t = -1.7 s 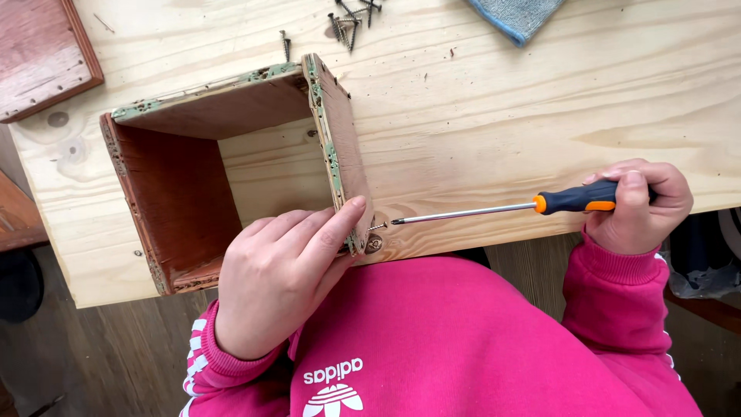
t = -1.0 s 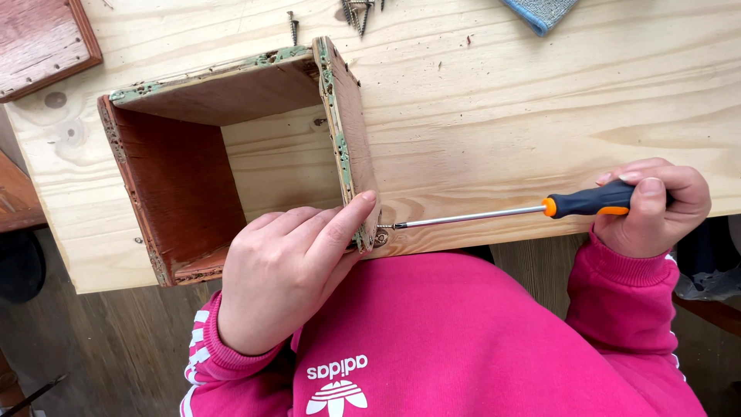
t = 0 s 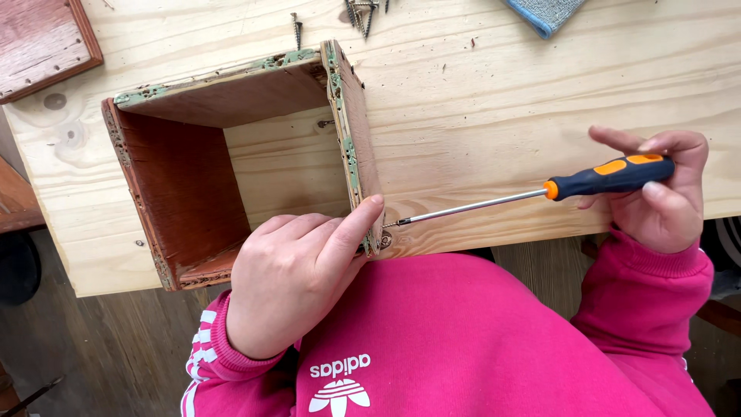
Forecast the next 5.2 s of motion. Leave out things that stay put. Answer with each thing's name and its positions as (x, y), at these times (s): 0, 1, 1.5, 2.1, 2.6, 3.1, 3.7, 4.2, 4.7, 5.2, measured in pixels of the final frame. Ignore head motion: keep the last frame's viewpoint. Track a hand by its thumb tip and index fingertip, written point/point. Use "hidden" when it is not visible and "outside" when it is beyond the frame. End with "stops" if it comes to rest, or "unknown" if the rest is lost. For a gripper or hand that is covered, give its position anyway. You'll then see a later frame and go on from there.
screwdriver with navy and orange handle: (551, 190) (562, 202) (558, 196) (563, 207) (557, 193) (556, 204) (559, 198) (563, 207) (571, 200) (570, 196)
small metal screw: (390, 225) (383, 229) (378, 230) (379, 232) (378, 231) (377, 233) (378, 232) (375, 234) (376, 232) (384, 230)
right hand: (648, 189)/(653, 156) (726, 194)/(654, 173) (658, 199)/(670, 164) (720, 212)/(654, 181) (659, 185)/(673, 158) (671, 199)/(641, 179) (646, 194)/(656, 165) (676, 217)/(646, 187) (616, 231)/(690, 156) (654, 188)/(623, 179)

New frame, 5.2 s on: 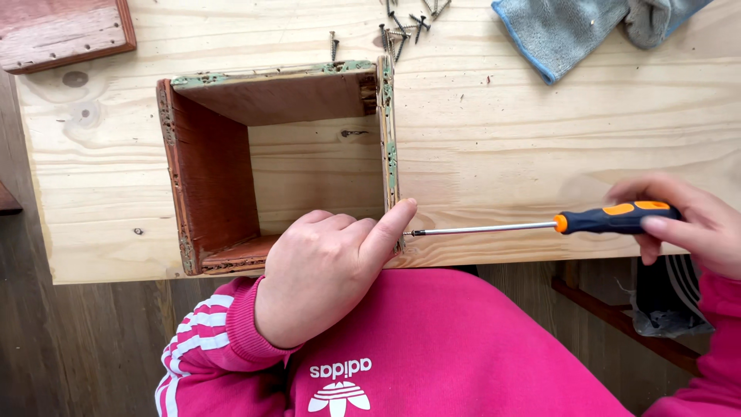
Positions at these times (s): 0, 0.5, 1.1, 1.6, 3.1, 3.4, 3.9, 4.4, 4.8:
screwdriver with navy and orange handle: (560, 224) (564, 224) (558, 219) (559, 214) (548, 208) (545, 210) (549, 204) (554, 209) (552, 212)
left hand: (370, 229)/(404, 205) (383, 234)/(404, 208) (383, 232)/(406, 206) (389, 234)/(406, 206) (376, 232)/(402, 206) (382, 233)/(403, 207) (381, 229)/(406, 203) (388, 233)/(405, 207) (378, 234)/(407, 209)
right hand: (634, 221)/(607, 213) (646, 240)/(651, 196) (653, 192)/(633, 218) (671, 190)/(626, 216) (624, 211)/(616, 182) (619, 198)/(602, 192) (588, 223)/(602, 219) (577, 203)/(597, 187) (561, 216)/(590, 190)

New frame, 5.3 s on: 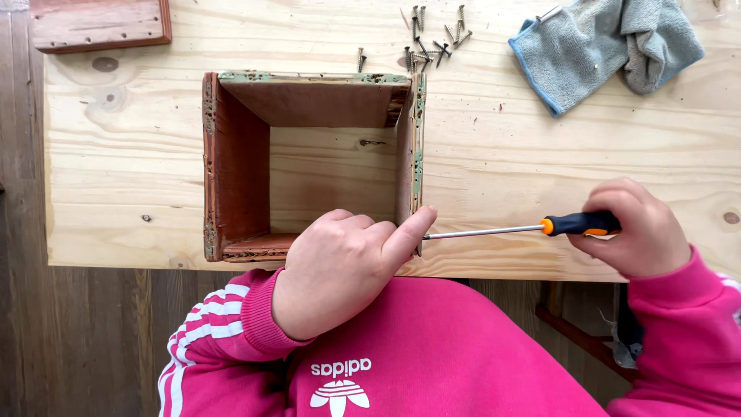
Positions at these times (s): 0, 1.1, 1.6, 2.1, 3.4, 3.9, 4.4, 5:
screwdriver with navy and orange handle: (546, 226) (545, 233) (540, 229) (538, 228) (530, 222) (586, 145) (561, 144) (561, 144)
left hand: (399, 238)/(424, 213) (389, 237)/(422, 214) (397, 238)/(423, 215) (397, 237)/(420, 216) (391, 236)/(420, 213) (415, 242)/(431, 211) (434, 279)/(423, 237) (404, 294)/(392, 269)
right hand: (566, 237)/(583, 219) (622, 240)/(633, 217) (608, 234)/(609, 205) (610, 224)/(596, 202) (596, 211)/(594, 203) (611, 201)/(645, 190) (539, 104)/(559, 82) (483, 44)/(476, 37)

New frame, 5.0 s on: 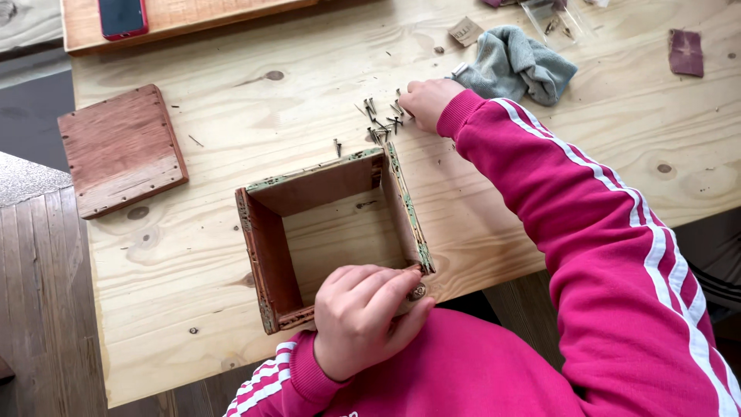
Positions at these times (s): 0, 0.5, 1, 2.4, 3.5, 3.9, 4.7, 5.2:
screwdriver with navy and orange handle: (508, 162) (508, 162) (508, 162) (508, 162) (532, 262) (537, 259) (533, 253) (540, 241)
open plywood box frame: (333, 237) (348, 226) (358, 216) (356, 221) (341, 226) (336, 230) stops
small metal screw: hidden (445, 241) (449, 252) (458, 251) (450, 257) stops
left hand: (432, 297)/(417, 283) (436, 285)/(424, 270) (437, 282)/(422, 267) (439, 281)/(425, 270) (420, 276)/(398, 265) (419, 277)/(399, 266) (443, 347)/(447, 349) (451, 311)/(452, 272)
right hand: (421, 113)/(414, 110) (443, 242)/(438, 241) (435, 259)/(438, 259) (531, 201)/(570, 174) (606, 238)/(598, 243) (608, 236)/(600, 243) (602, 226)/(595, 232) (609, 213)/(600, 220)

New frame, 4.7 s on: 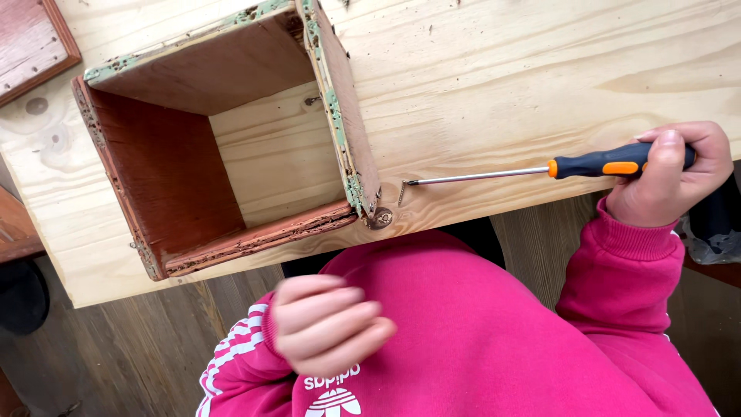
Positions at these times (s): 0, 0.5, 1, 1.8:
screwdriver with navy and orange handle: (552, 168) (568, 151) (567, 108) (567, 112)
small metal screw: (402, 193) (413, 185) (422, 179) hidden
left hand: (365, 313)/(371, 316) (423, 238)/(427, 193) (431, 227)/(433, 200) (413, 266)/(421, 239)
right hand: (670, 137)/(653, 146) (689, 116)/(670, 126) (650, 88)/(665, 89) (438, 196)/(438, 183)

